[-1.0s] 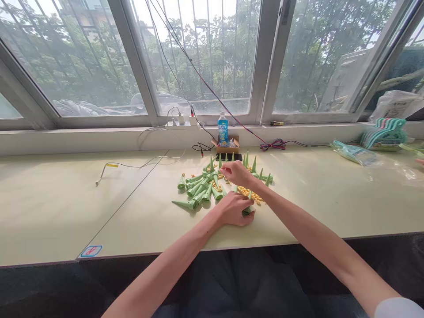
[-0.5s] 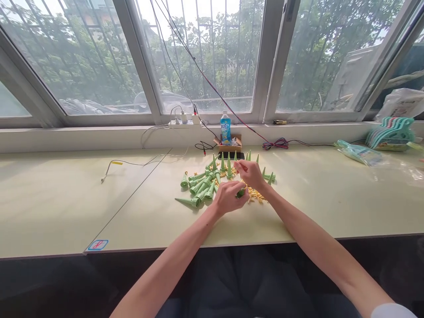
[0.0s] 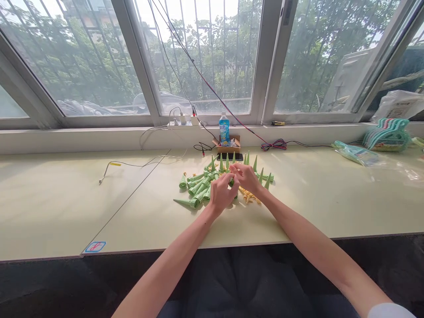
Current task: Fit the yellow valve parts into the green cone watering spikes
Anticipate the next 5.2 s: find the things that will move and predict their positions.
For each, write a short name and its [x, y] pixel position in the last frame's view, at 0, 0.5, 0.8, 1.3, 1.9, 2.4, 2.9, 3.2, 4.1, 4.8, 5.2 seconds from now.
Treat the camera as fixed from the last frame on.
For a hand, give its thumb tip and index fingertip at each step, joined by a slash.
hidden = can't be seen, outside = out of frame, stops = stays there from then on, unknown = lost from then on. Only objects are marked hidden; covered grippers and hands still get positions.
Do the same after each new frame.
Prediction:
green cone watering spike: [232, 182] [235, 178] [235, 177] [234, 183] [234, 192] stops
green cone watering spike: [183, 182] [183, 182] [183, 182] [183, 182] [181, 183] [175, 188] [192, 189] [194, 189] [221, 178] [223, 179] [225, 178]
left hand: [234, 179]/[236, 182] [237, 178]/[236, 173] [238, 183]/[236, 173] [236, 179]/[235, 176] [188, 176]/[186, 174] [185, 180]/[184, 178] [204, 176]/[206, 174] [210, 170]/[210, 171] [227, 173]/[225, 174] [230, 172]/[227, 175] [231, 171]/[226, 177]
right hand: [231, 167]/[233, 176] [236, 162]/[233, 168] [237, 161]/[234, 164] [234, 167]/[232, 164] [231, 172]/[229, 168] [232, 171]/[229, 168] [232, 171]/[231, 168] [232, 170]/[230, 166] [231, 174]/[231, 178] [232, 180]/[232, 184] [233, 175]/[233, 178]

